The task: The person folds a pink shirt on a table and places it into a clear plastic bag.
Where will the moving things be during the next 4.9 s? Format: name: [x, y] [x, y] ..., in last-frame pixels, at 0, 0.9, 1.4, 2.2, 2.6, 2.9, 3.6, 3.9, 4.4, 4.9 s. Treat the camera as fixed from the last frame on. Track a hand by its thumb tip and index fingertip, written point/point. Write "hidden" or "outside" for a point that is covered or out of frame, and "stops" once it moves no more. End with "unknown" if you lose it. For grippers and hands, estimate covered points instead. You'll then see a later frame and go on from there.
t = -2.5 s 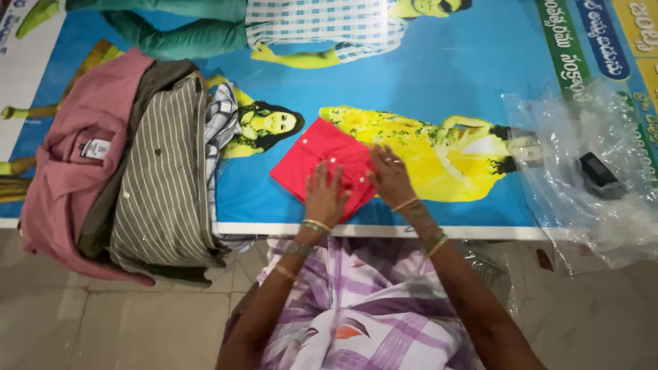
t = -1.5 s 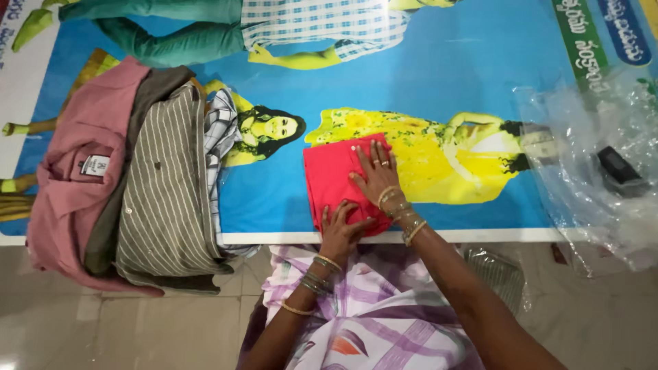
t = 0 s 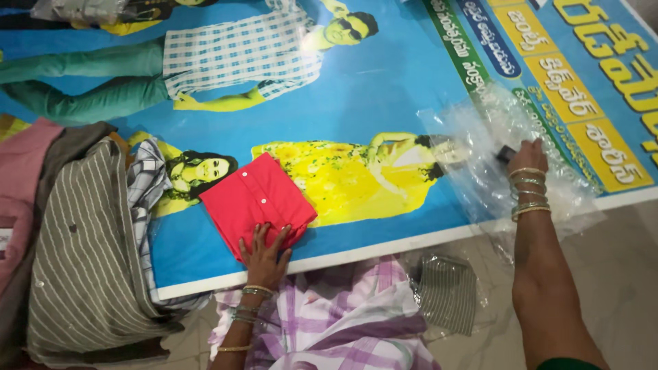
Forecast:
red buttoned shirt: [257, 206] [258, 205] [266, 217] [251, 212] stops
clear plastic bag: [493, 159] [493, 159] [494, 84] [414, 119] [416, 116] [414, 117] [272, 156] [266, 185] [271, 202] [262, 221]
stack of clear plastic bags: [488, 149] [488, 149] [494, 62] [407, 102] [409, 98] [409, 99] [391, 116] stops
clear plastic bag with printed logo: [529, 200] [518, 195] [554, 206] stops
small black phone: [509, 156] [529, 157] [538, 158] [513, 152] [518, 155] [490, 148] [461, 167] [461, 167] [461, 167] hidden
left hand: [291, 252]/[287, 227] [291, 248]/[286, 224] [300, 263]/[294, 239] [421, 182]/[436, 153] [441, 190]/[433, 168] [434, 175]/[430, 162] [280, 235]/[284, 230] [236, 252]/[239, 247] [233, 255]/[221, 252] [206, 268]/[215, 274]
right hand: [514, 158]/[520, 146] [519, 149]/[560, 103] [452, 115]/[463, 103] [484, 165]/[483, 146] [509, 166]/[541, 163] [481, 158]/[504, 153] [407, 183]/[411, 161] [315, 228]/[321, 199] [326, 240]/[322, 235] [316, 262]/[317, 238]

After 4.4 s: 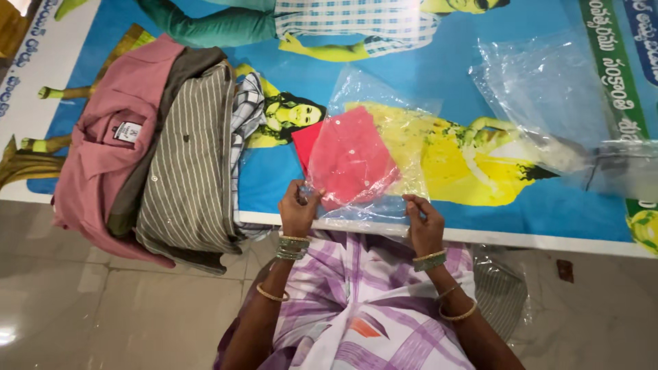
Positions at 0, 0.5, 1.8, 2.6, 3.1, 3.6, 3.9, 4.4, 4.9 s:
red buttoned shirt: [345, 156] [345, 156] [347, 157] [343, 144] [418, 177] [421, 187] [415, 189] [424, 185] [477, 223]
clear plastic bag: [368, 152] [353, 168] [302, 171] [243, 136] [298, 148] [309, 171] [320, 164] [318, 167] [327, 167]
left hand: [321, 190]/[309, 185] [294, 195]/[298, 204] [318, 215]/[306, 191] [243, 189]/[229, 166] [295, 193]/[312, 170] [356, 210]/[353, 185] [392, 227]/[398, 207] [353, 206]/[347, 181] [391, 209]/[381, 198]
right hand: [410, 204]/[406, 198] [394, 221]/[401, 199] [359, 208]/[363, 171] [345, 163]/[338, 147] [432, 202]/[434, 197] [436, 197]/[467, 176] [438, 191]/[441, 165] [426, 207]/[433, 182] [487, 219]/[488, 205]

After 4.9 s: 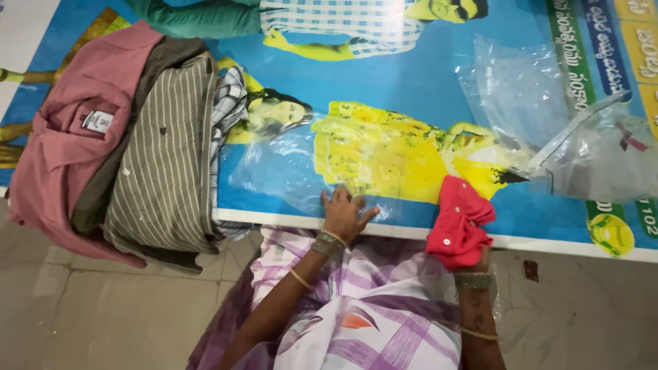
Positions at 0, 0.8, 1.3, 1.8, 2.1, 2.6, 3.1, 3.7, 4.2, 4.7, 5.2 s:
red buttoned shirt: [460, 222] [409, 226] [397, 232] [372, 173] [377, 175] [340, 178] [348, 153] [344, 149] [348, 148] [352, 171] [371, 198]
clear plastic bag: [314, 164] [291, 159] [354, 149] [369, 175] [370, 185] [343, 186] [357, 173] [354, 168] [353, 166] [356, 190] [371, 187]
left hand: [377, 208]/[367, 196] [329, 209]/[331, 201] [358, 207]/[357, 204] [412, 250]/[431, 245] [391, 248]/[411, 237] [386, 256]/[394, 248] [381, 263]/[398, 255] [348, 225]/[360, 197] [336, 229]/[341, 186] [344, 224]/[353, 213] [321, 177]/[321, 170]
right hand: [468, 218]/[469, 205] [420, 227]/[410, 208] [402, 237]/[399, 217] [373, 193]/[376, 172] [373, 195]/[374, 171] [343, 192]/[332, 176] [329, 182]/[333, 160] [329, 181]/[337, 156] [357, 206]/[360, 179] [400, 249]/[396, 235] [451, 250]/[461, 223]

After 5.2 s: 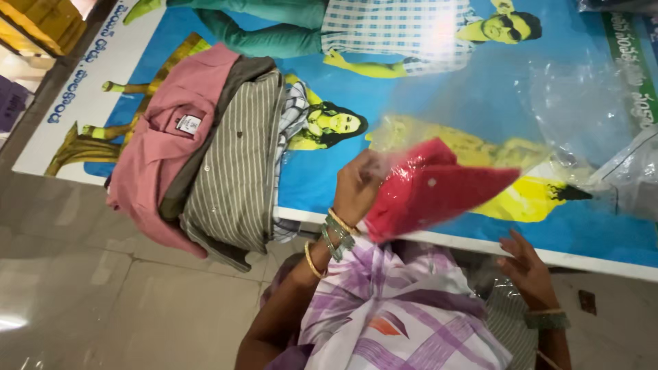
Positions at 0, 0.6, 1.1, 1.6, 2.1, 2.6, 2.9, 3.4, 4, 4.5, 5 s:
red buttoned shirt: [432, 190] [403, 190] [448, 200] [487, 194] outside outside outside hidden hidden hidden hidden
pink shirt: [170, 139] [170, 139] [170, 139] [170, 139] [170, 139] [170, 139] [170, 139] [170, 139] [164, 119] [104, 131] [593, 78]
clear plastic bag: [432, 180] [402, 167] [447, 176] [492, 171] outside outside outside hidden hidden hidden hidden
left hand: [381, 171]/[382, 166] [356, 185]/[343, 184] [353, 209]/[351, 201] [347, 207]/[347, 201] [338, 213]/[338, 208] [332, 210]/[331, 206] [346, 210]/[344, 207] [255, 150]/[248, 145] [167, 133]/[158, 133] [95, 94]/[76, 92] [209, 36]/[188, 23]
right hand: [502, 260]/[514, 234] [451, 189]/[458, 179] [467, 199]/[473, 196] [519, 185]/[509, 185] outside outside [657, 241]/outside [509, 213]/[517, 201] [513, 217]/[522, 207] [516, 212]/[526, 202] [509, 212]/[517, 199]

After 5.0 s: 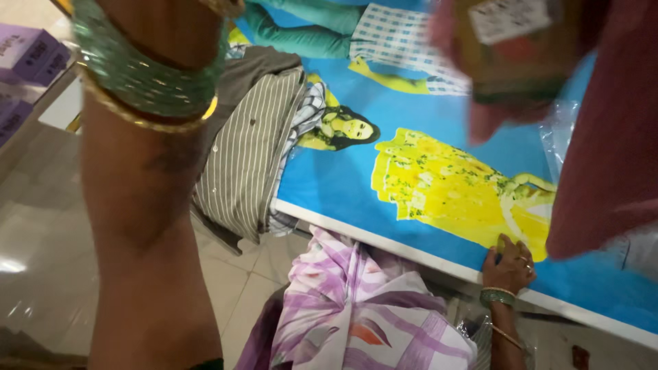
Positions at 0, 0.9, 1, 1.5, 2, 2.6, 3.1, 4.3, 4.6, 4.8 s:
pink shirt: [596, 123] [386, 133] [386, 133] [386, 133] [386, 133] [378, 161] [372, 164] [389, 233] [388, 260] [413, 304]
pile of striped, olive and checked shirts: [247, 144] [216, 123] [212, 121] [192, 109] [184, 117] stops
left hand: [214, 19]/[196, 3] [285, 166]/[269, 138] [275, 158]/[262, 135] [243, 127]/[239, 109] [336, 162]/[323, 135] [260, 224]/[263, 219] [357, 217]/[361, 197] [304, 194]/[309, 193] [266, 134]/[263, 127] [312, 131]/[306, 117]
right hand: [493, 246]/[504, 234] [493, 250]/[503, 239] [494, 250]/[505, 238] [500, 243]/[510, 235] [488, 216]/[517, 192] [487, 232]/[489, 229] [464, 225]/[470, 215] [520, 260]/[522, 256] [555, 258]/[571, 252] [557, 266]/[578, 255]

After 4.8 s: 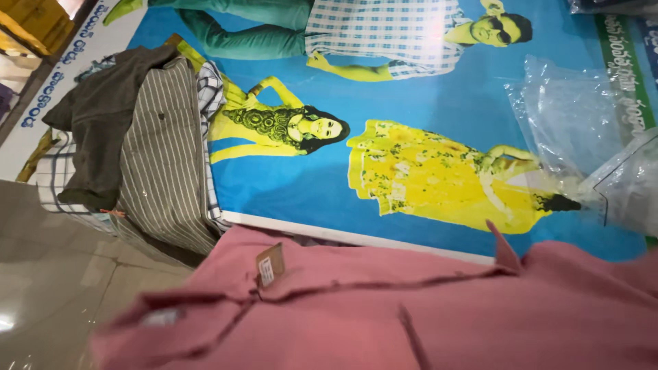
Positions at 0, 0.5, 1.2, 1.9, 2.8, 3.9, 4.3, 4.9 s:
pink shirt: [391, 308] [412, 167] [374, 143] [396, 164] [398, 157] [388, 169] [390, 174] [384, 177]
left hand: [264, 149]/[255, 136] [292, 91]/[278, 59] [321, 209]/[310, 186] [336, 173]/[333, 161] [371, 40]/[347, 17] [305, 200]/[300, 174] [254, 248]/[231, 235] [244, 264]/[251, 263]
right hand: [528, 242]/[545, 228] [545, 94]/[586, 53] [453, 194]/[467, 180] [485, 223]/[488, 210] [456, 211]/[467, 193] [462, 216]/[483, 199] [510, 243]/[533, 230] [503, 269]/[520, 291]

